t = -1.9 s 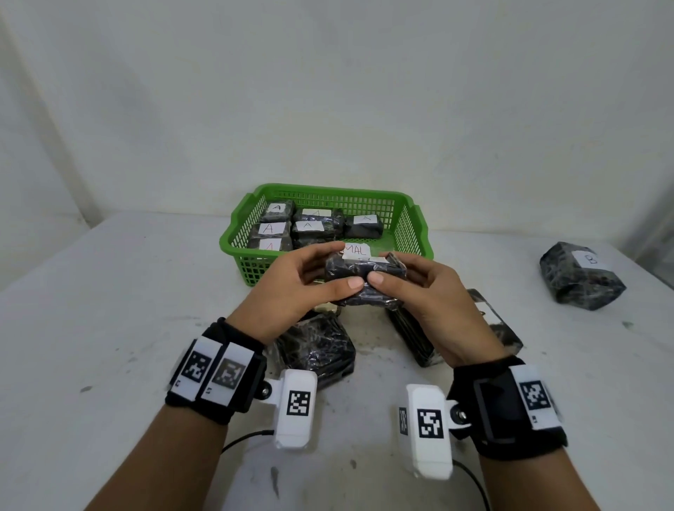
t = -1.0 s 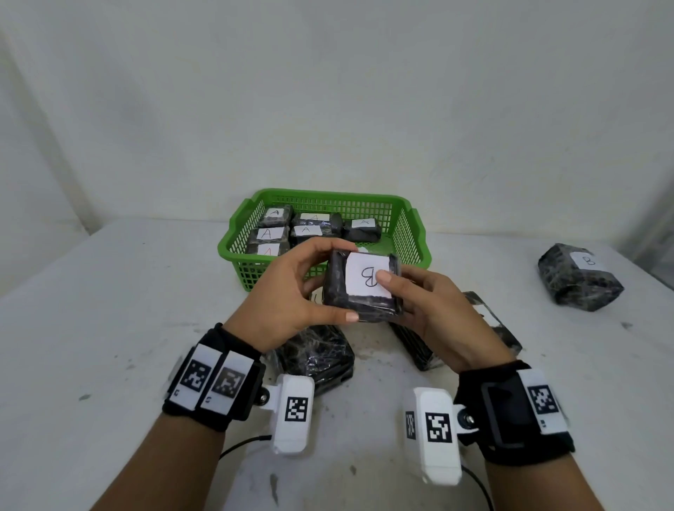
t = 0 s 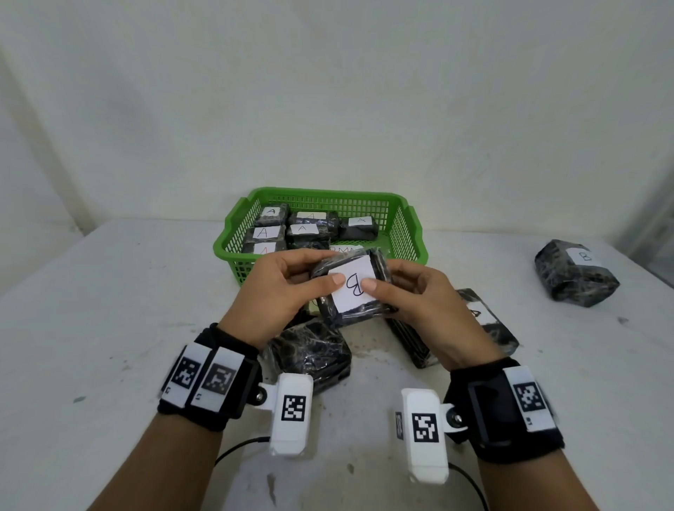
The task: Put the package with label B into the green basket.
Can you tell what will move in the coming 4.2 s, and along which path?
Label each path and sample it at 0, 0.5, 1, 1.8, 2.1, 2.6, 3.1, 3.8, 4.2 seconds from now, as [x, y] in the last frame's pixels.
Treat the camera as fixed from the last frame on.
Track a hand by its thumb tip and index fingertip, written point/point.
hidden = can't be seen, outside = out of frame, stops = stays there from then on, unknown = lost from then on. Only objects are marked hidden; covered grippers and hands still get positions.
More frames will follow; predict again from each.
black wrapped package labeled B: [353, 287] [361, 271] [372, 271] [359, 276] [360, 280] [361, 290] [366, 279] [364, 277] [360, 279]
left hand: [340, 280]/[341, 255] [342, 278]/[337, 248] [353, 292]/[346, 254] [352, 282]/[348, 263] [351, 291]/[344, 258] [349, 285]/[346, 244] [356, 286]/[345, 239] [349, 291]/[345, 245] [348, 288]/[342, 246]
right hand: [367, 289]/[365, 269] [395, 254]/[368, 256] [372, 283]/[370, 255] [367, 293]/[372, 263] [366, 291]/[367, 255] [364, 293]/[362, 268] [381, 270]/[366, 265] [375, 288]/[371, 253] [368, 308]/[373, 248]

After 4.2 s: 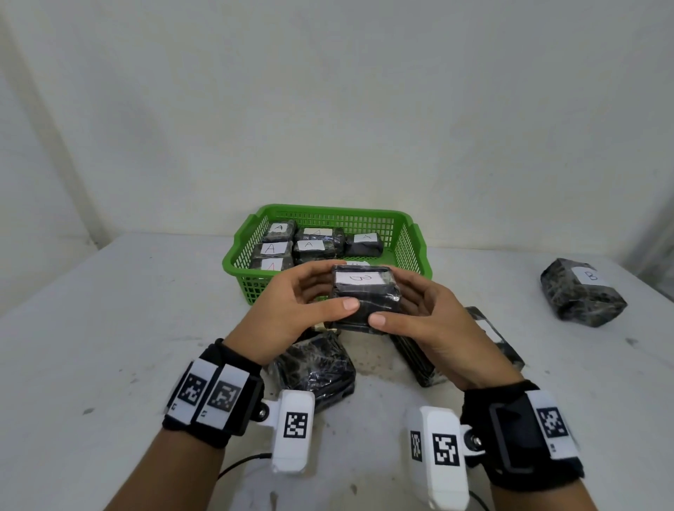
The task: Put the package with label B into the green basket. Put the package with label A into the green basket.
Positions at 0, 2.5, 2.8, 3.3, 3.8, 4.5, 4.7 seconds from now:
black wrapped package labeled B: [364, 297] [353, 244] [352, 247] [349, 248] [349, 250] [357, 257] [357, 257]
left hand: [352, 306]/[347, 264] [250, 240]/[251, 218] [252, 239]/[252, 221] [252, 237]/[253, 216] [254, 227]/[255, 208] [289, 198]/[273, 178] [310, 235]/[299, 209]
right hand: [372, 326]/[377, 266] [372, 242]/[376, 241] [369, 242]/[374, 240] [369, 248]/[375, 250] [366, 246]/[373, 249] [327, 211]/[352, 176] [322, 242]/[347, 196]

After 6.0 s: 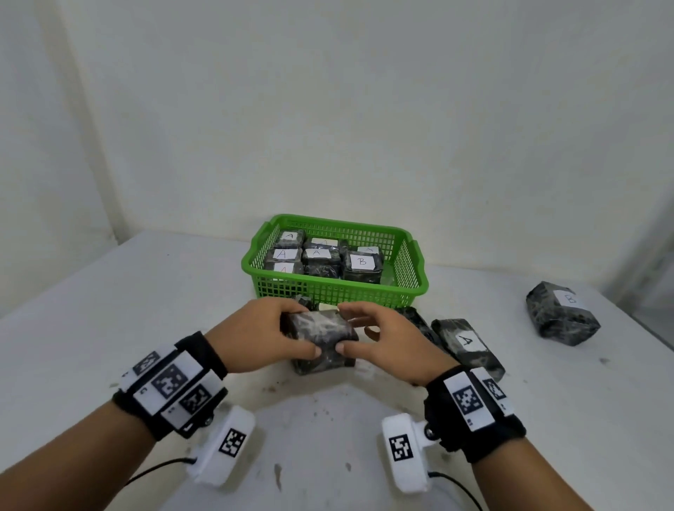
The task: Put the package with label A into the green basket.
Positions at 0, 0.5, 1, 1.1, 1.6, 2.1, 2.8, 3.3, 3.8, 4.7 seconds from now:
thick black wrapped package labeled A: [321, 340] [336, 307] [357, 291] [359, 296] [360, 303] [362, 304] [364, 310] [362, 301] [366, 306] [370, 309]
left hand: [319, 353]/[313, 320] [334, 303]/[330, 282] [347, 281]/[346, 282] [355, 286]/[352, 286] [352, 292]/[346, 289] [354, 302]/[348, 283] [351, 299]/[350, 289] [354, 298]/[352, 292] [350, 292]/[351, 281] [352, 307]/[349, 282]
right hand: [336, 347]/[337, 306] [345, 303]/[348, 282] [371, 286]/[370, 277] [374, 289]/[374, 278] [373, 300]/[374, 282] [365, 304]/[375, 279] [372, 296]/[372, 290] [370, 308]/[372, 294] [371, 305]/[371, 287] [370, 304]/[376, 283]

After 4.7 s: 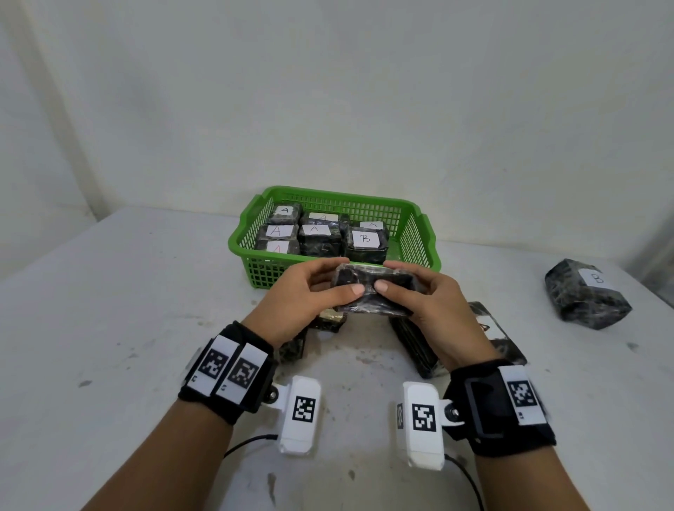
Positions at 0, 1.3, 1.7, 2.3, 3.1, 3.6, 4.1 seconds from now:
left hand: [356, 292]/[352, 262] [362, 288]/[361, 273] [357, 281]/[354, 263] [359, 298]/[351, 267] [364, 288]/[356, 261] [365, 291]/[355, 256] [366, 287]/[358, 246]
right hand: [377, 289]/[383, 263] [379, 285]/[374, 274] [375, 298]/[377, 274] [405, 257]/[376, 259] [380, 287]/[370, 269] [381, 292]/[376, 258] [375, 292]/[376, 267]

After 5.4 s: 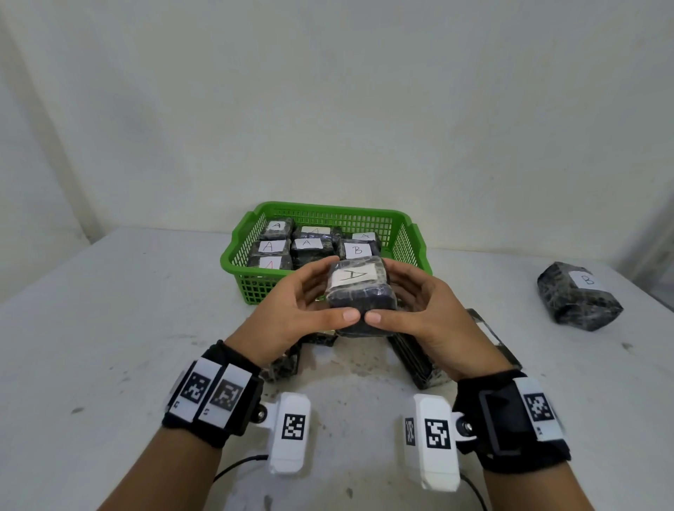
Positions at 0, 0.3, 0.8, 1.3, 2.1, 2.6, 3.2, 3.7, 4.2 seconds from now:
thick black wrapped package labeled A: [360, 296] [362, 297] [358, 281] [354, 287] [347, 240] [321, 264] stops
left hand: [351, 315]/[342, 260] [352, 320]/[345, 264] [360, 309]/[332, 252] [327, 276]/[328, 258] [267, 213]/[259, 210] [237, 238]/[241, 239] [237, 243]/[238, 247] [238, 244]/[241, 252] [283, 245]/[263, 228]
right hand: [370, 322]/[375, 261] [374, 310]/[375, 258] [379, 283]/[363, 281] [375, 286]/[364, 281] [361, 227]/[361, 237] [333, 247]/[344, 255] [327, 256]/[349, 261] [337, 250]/[354, 259] [348, 252]/[376, 215]

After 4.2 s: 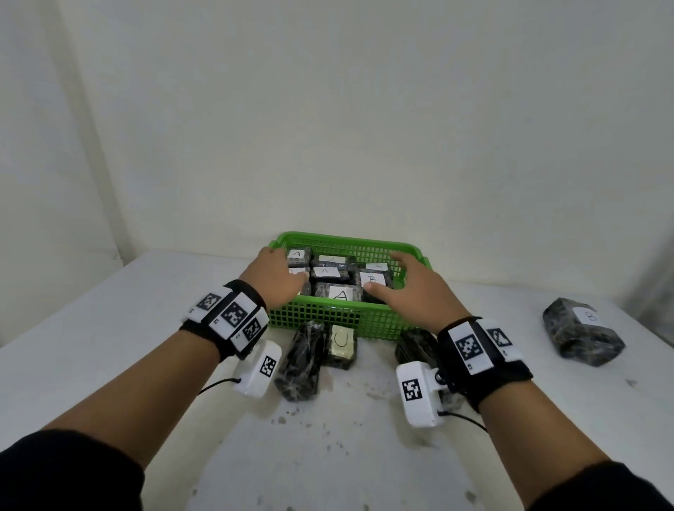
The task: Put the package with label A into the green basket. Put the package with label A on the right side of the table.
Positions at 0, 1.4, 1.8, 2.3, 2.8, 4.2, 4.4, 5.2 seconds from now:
flat black wrapped package labeled A: hidden [505, 370] [520, 344] [451, 319] [395, 298] [403, 315] stops
left hand: [306, 274]/[288, 257] [480, 383]/[484, 353] [499, 364]/[492, 311] [439, 318]/[425, 296] [381, 304]/[374, 288] [394, 338]/[384, 288] [387, 315]/[384, 297] [385, 330]/[382, 296]
right hand: [366, 282]/[391, 249] [492, 387]/[501, 351] [516, 366]/[506, 315] [455, 327]/[459, 295] [403, 312]/[405, 291] [418, 319]/[415, 300] [414, 318]/[412, 301] [409, 324]/[410, 300]

